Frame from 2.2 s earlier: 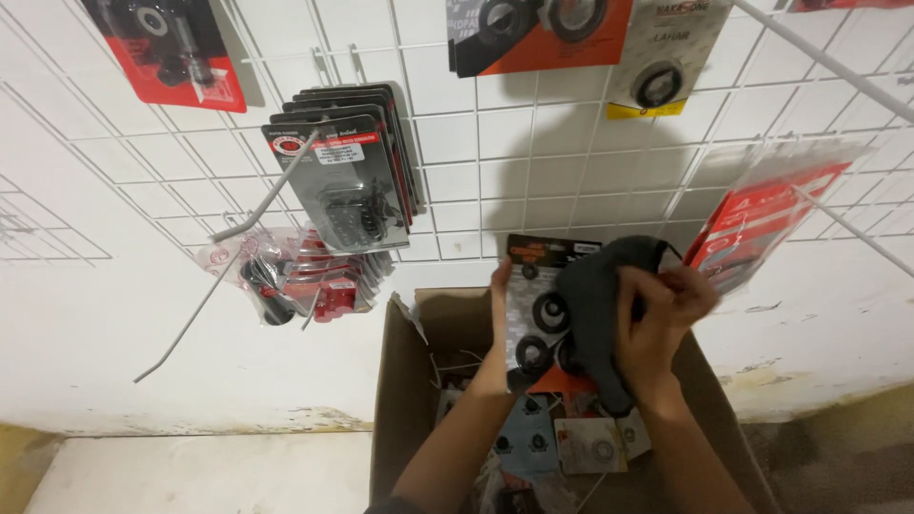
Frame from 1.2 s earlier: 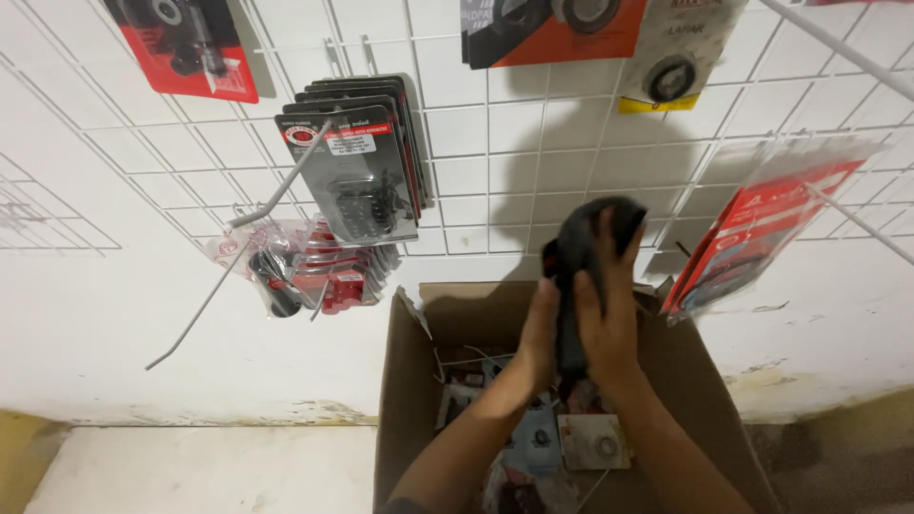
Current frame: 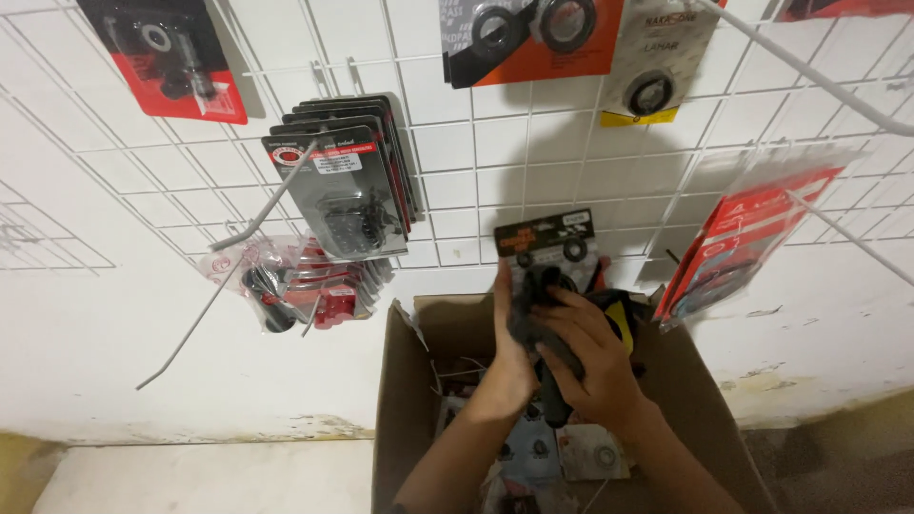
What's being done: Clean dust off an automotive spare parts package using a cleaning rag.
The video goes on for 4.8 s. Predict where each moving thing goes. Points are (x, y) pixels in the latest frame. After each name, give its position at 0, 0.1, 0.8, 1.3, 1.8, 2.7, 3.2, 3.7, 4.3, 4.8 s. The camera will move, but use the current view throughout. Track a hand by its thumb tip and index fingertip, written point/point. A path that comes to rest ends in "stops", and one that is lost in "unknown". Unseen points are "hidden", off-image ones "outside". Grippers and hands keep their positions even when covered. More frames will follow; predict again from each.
black and orange oil seal package: (550, 271) (535, 279) (559, 290) (561, 296) (550, 296) (515, 279) (504, 273) (513, 273) (504, 274) (496, 275)
dark gray cleaning rag: (543, 331) (559, 336) (584, 290) (593, 285) (590, 289) (585, 308) (572, 315) (546, 332) (545, 352) (542, 355)
left hand: (490, 263)/(552, 266) (460, 238)/(527, 244) (549, 275)/(580, 284) (508, 284)/(550, 281) (494, 262)/(551, 262) (430, 260)/(497, 231) (450, 265)/(511, 222) (486, 293)/(537, 230) (470, 297)/(528, 229) (465, 298)/(519, 223)
right hand: (537, 343)/(537, 320) (547, 346)/(551, 320) (567, 311)/(562, 276) (593, 289)/(595, 248) (579, 304)/(588, 258) (580, 314)/(587, 294) (566, 340)/(573, 312) (547, 352)/(549, 315) (543, 350)/(538, 337) (540, 359)/(535, 340)

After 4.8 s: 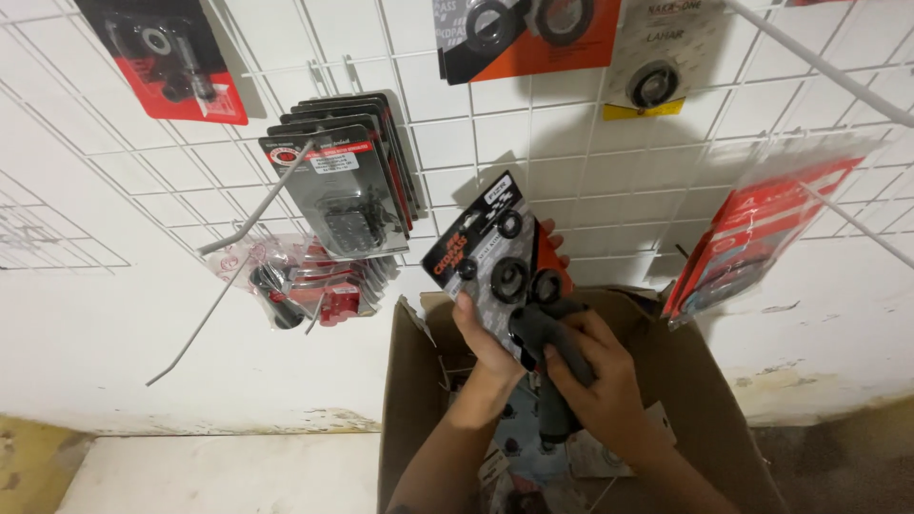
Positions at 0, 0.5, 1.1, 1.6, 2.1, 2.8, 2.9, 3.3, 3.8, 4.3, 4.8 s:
black and orange oil seal package: (504, 271) (513, 275) (499, 277) (510, 276) (531, 278) (543, 288) (556, 277) (565, 298) (569, 273) (607, 257) (563, 313)
dark gray cleaning rag: (551, 353) (561, 355) (551, 398) (550, 356) (589, 323) (595, 343) (568, 345) (661, 329) (595, 304) (580, 309) (616, 283)
left hand: (472, 295)/(528, 218) (474, 285)/(538, 226) (466, 286)/(536, 218) (459, 302)/(535, 227) (477, 292)/(557, 236) (507, 305)/(548, 245) (517, 314)/(590, 248) (519, 299)/(601, 248) (541, 280)/(565, 270) (545, 298)/(599, 287) (511, 290)/(529, 284)
right hand: (549, 357)/(544, 338) (563, 356)/(562, 336) (546, 389)/(541, 380) (544, 381)/(546, 336) (587, 350)/(591, 306) (602, 347)/(609, 307) (561, 369)/(568, 329) (676, 331)/(681, 303) (581, 315)/(593, 282) (563, 334)/(583, 303) (610, 308)/(615, 257)

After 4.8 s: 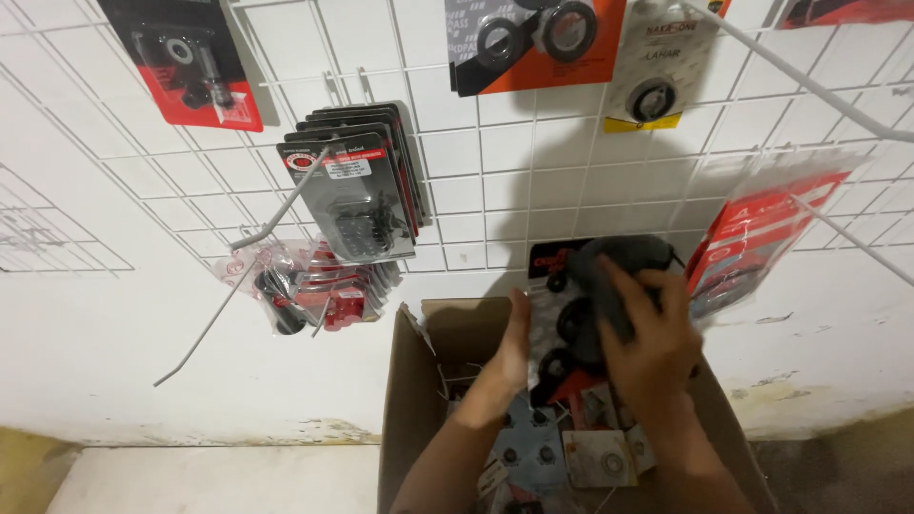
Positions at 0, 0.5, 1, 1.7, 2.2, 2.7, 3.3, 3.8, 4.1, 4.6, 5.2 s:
black and orange oil seal package: (560, 321) (574, 325) (570, 309) (541, 302) (538, 296) (521, 289) (523, 283) (549, 291) (536, 288) (541, 291) (565, 313)
dark gray cleaning rag: (611, 290) (639, 287) (609, 307) (589, 322) (583, 330) (560, 352) (549, 380) (555, 379) (551, 380) (573, 352) (619, 318)
left hand: (509, 298)/(527, 293) (527, 319)/(536, 301) (536, 310)/(566, 295) (507, 283)/(550, 259) (488, 290)/(514, 264) (488, 282)/(560, 248) (478, 281)/(551, 244) (507, 299)/(581, 260) (481, 289)/(554, 248) (484, 282)/(577, 250) (510, 288)/(564, 272)
right hand: (606, 314)/(610, 264) (636, 298)/(649, 256) (606, 329)/(613, 284) (583, 333)/(589, 302) (577, 357)/(574, 311) (558, 375)/(547, 335) (547, 409)/(537, 374) (548, 389)/(553, 356) (548, 404)/(543, 368) (574, 369)/(571, 334) (621, 335)/(627, 293)

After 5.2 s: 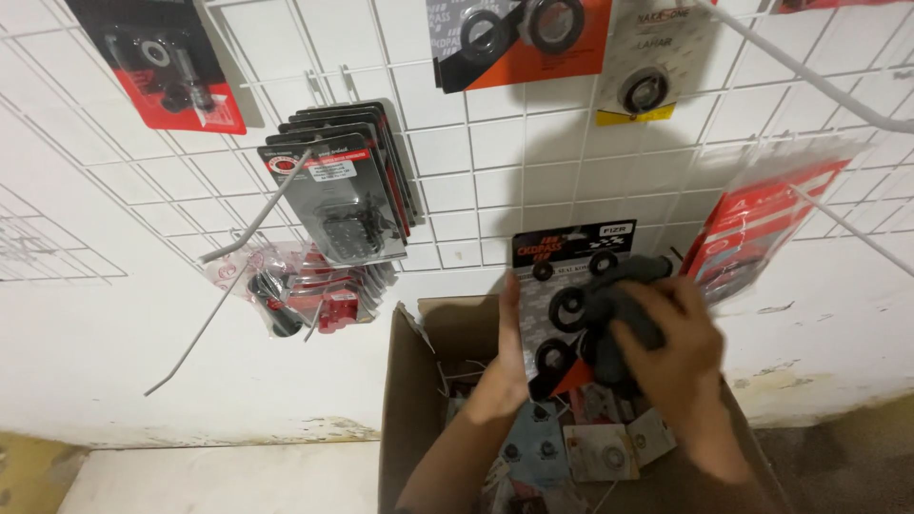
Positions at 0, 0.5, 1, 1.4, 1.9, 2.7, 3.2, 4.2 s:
black and orange oil seal package: (564, 307) (566, 298) (563, 348) (567, 361) (569, 347) (568, 293) (569, 315) (556, 309)
dark gray cleaning rag: (618, 311) (602, 315) (600, 315) (609, 311) (623, 306) (594, 318) (610, 309) (624, 288)
left hand: (508, 283)/(563, 265) (542, 272)/(588, 283) (569, 285)/(587, 293) (587, 330)/(613, 308) (592, 342)/(609, 280) (535, 300)/(563, 296) (528, 289)/(554, 294) (503, 263)/(546, 265)
right hand: (620, 328)/(626, 286) (591, 319)/(599, 291) (583, 330)/(592, 297) (597, 329)/(607, 287) (617, 316)/(624, 281) (590, 335)/(594, 295) (602, 317)/(607, 290) (618, 297)/(622, 268)

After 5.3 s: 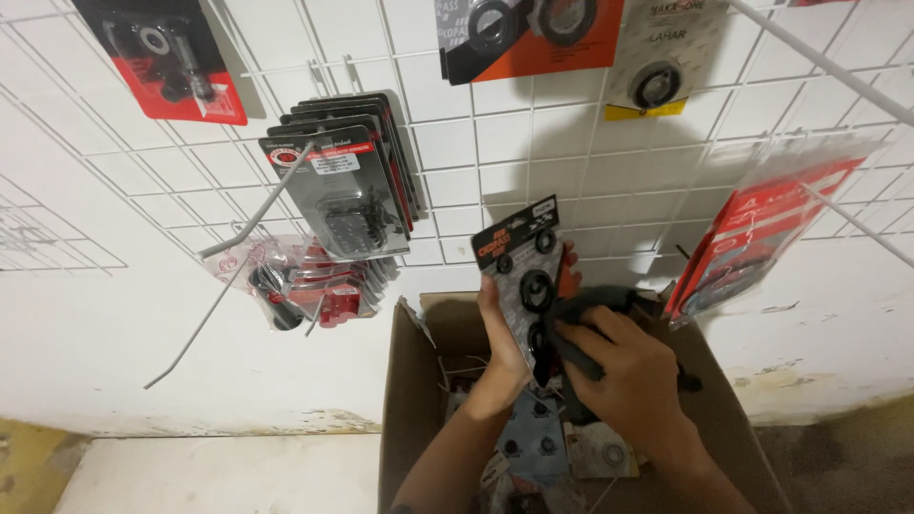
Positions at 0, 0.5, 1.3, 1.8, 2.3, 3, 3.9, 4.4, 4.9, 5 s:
black and orange oil seal package: (528, 286) (511, 279) (573, 284) (565, 291) (574, 302) (557, 292) (510, 279) (517, 274) (560, 278) (574, 276)
dark gray cleaning rag: (578, 340) (585, 359) (608, 348) (697, 291) (629, 278) (588, 289) (569, 317) (538, 356) (532, 340) (557, 324)
left hand: (485, 276)/(545, 238) (465, 293)/(519, 229) (561, 286)/(547, 233) (532, 290)/(556, 280) (515, 288)/(576, 251) (523, 294)/(567, 236) (436, 273)/(486, 228) (439, 274)/(479, 236) (495, 276)/(541, 227) (528, 313)/(532, 282)
right hand: (569, 359)/(558, 325) (576, 365)/(579, 334) (566, 356)/(605, 303) (689, 292)/(719, 261) (605, 287)/(620, 261) (583, 310)/(593, 274) (568, 341)/(566, 304) (540, 412)/(532, 362) (533, 372)/(530, 333) (559, 339)/(553, 285)

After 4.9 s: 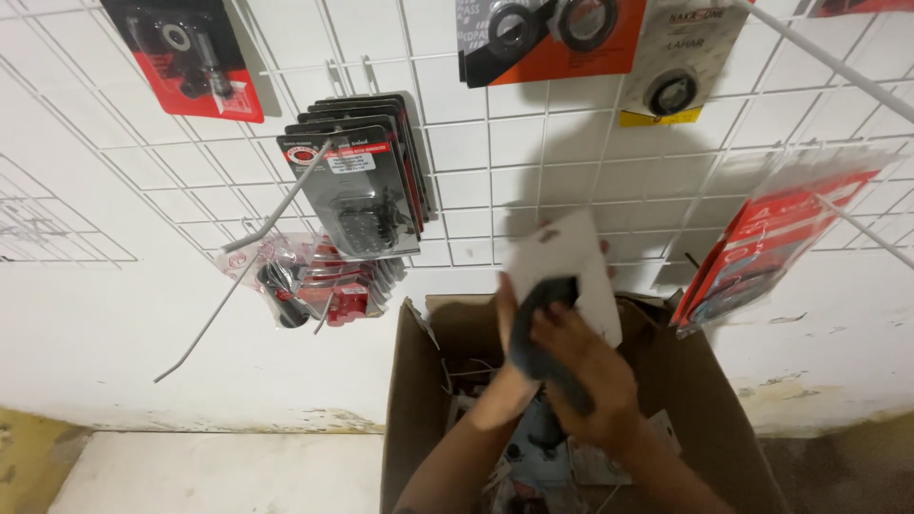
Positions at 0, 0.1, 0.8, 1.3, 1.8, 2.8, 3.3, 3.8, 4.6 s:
black and orange oil seal package: (567, 278) (580, 278) (557, 295) (575, 300) (622, 290) (536, 279) (519, 276) (519, 269) (601, 270)
dark gray cleaning rag: (540, 340) (565, 324) (592, 296) (622, 287) (580, 305) (577, 298) (576, 305) (555, 338) (558, 316)
left hand: (502, 276)/(549, 227) (534, 314)/(538, 282) (507, 260)/(560, 226) (530, 275)/(588, 229) (545, 281)/(589, 266) (469, 251)/(511, 246) (450, 237)/(531, 209) (438, 251)/(505, 199) (563, 315)/(573, 273)
right hand: (540, 372)/(538, 333) (566, 339)/(562, 286) (586, 306)/(588, 261) (609, 281)/(624, 233) (561, 325)/(576, 276) (566, 307)/(567, 273) (571, 330)/(566, 297) (548, 377)/(545, 336) (557, 341)/(554, 289)

